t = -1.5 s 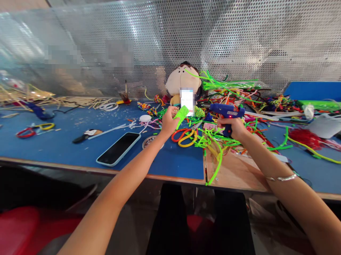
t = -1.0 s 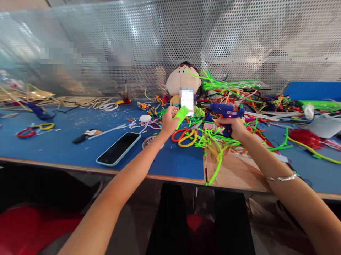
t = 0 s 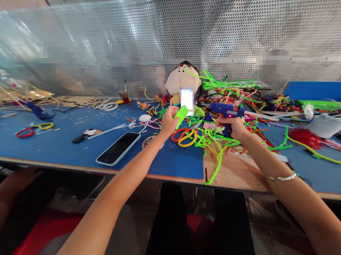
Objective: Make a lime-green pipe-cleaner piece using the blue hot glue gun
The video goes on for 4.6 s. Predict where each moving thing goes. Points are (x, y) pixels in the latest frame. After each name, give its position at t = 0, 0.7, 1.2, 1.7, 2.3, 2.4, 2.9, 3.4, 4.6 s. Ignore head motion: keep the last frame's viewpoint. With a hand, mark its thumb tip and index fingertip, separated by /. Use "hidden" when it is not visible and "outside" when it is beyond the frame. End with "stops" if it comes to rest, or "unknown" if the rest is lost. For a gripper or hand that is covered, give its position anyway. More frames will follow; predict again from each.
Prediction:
lime-green woven pipe-cleaner piece: (182, 115) (180, 111) (186, 118) (191, 122) stops
blue hot glue gun: (228, 111) (227, 111) (218, 117) (210, 123) (212, 127) stops
left hand: (178, 119)/(178, 111) (179, 115)/(176, 109) (189, 118)/(187, 114) (196, 121)/(190, 118) (194, 118)/(191, 116) stops

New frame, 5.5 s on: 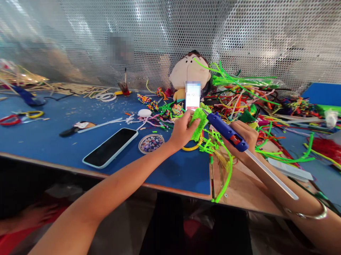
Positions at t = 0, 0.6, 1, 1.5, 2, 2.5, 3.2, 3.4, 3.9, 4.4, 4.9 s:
blue hot glue gun: (226, 132) (225, 133) (225, 133) (227, 132) (228, 129) (229, 129) (229, 128) (227, 123) (224, 137) stops
right hand: (222, 134)/(229, 138) (222, 132)/(229, 139) (222, 134)/(230, 140) (223, 132)/(234, 140) (224, 132)/(237, 140) (225, 131)/(236, 139) (225, 131)/(235, 138) (227, 129)/(234, 133) (226, 133)/(225, 137) (224, 134)/(229, 140) (224, 133)/(228, 139)

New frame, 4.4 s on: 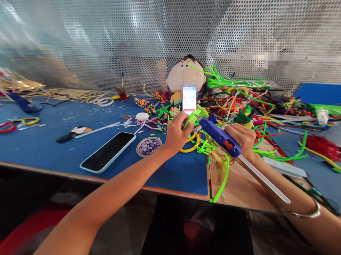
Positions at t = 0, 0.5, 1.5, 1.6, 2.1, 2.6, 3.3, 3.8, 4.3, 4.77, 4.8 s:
right hand: (218, 135)/(224, 140) (219, 134)/(224, 140) (219, 136)/(227, 141) (218, 136)/(228, 141) (219, 136)/(228, 141) (217, 137)/(227, 142) (219, 136)/(229, 141) (218, 135)/(228, 140) (220, 135)/(228, 139) (222, 133)/(231, 139) (222, 133)/(231, 139)

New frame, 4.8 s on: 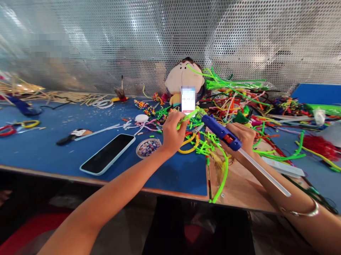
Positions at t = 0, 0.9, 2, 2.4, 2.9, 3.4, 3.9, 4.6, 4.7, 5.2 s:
lime-green woven pipe-cleaner piece: (190, 115) (190, 116) (189, 117) (187, 116) (174, 114) (180, 117) (195, 129) (203, 128) (205, 127) (209, 149)
blue hot glue gun: (221, 132) (220, 128) (218, 138) (215, 134) (206, 138) (198, 141) (203, 148) stops
left hand: (188, 118)/(187, 122) (189, 118)/(188, 122) (187, 117)/(186, 121) (186, 115)/(184, 119) (172, 110)/(166, 111) (177, 113)/(174, 111) (195, 124)/(193, 115) (204, 130)/(199, 121) (201, 131)/(201, 120) (205, 129)/(200, 134)
right hand: (220, 134)/(229, 140) (221, 134)/(228, 137) (214, 142)/(222, 141) (215, 137)/(219, 139) (206, 140)/(205, 135) (205, 149)/(198, 137) (207, 141)/(193, 136) (208, 133)/(207, 131) (215, 130)/(213, 128) (223, 148)/(216, 146)

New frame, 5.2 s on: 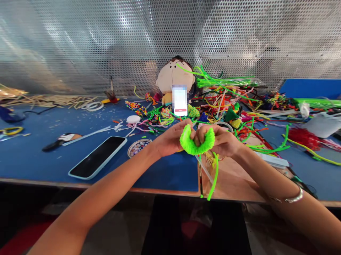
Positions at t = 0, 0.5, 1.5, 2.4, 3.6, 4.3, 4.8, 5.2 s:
lime-green woven pipe-cleaner piece: (197, 145) (196, 151) (197, 150) (198, 152) (197, 147) (198, 140) stops
left hand: (193, 126)/(189, 132) (191, 142)/(188, 140) (194, 148)/(191, 143) (196, 149)/(191, 144) (198, 142)/(193, 137) (195, 139)/(191, 138) (196, 140)/(191, 138) (196, 142)/(191, 140)
right hand: (208, 144)/(204, 143) (205, 143)/(199, 145) (198, 150)/(210, 147) (199, 152)/(211, 149) (197, 147)/(207, 146) (197, 139)/(202, 142) (197, 145)/(199, 142) (197, 145)/(198, 144)

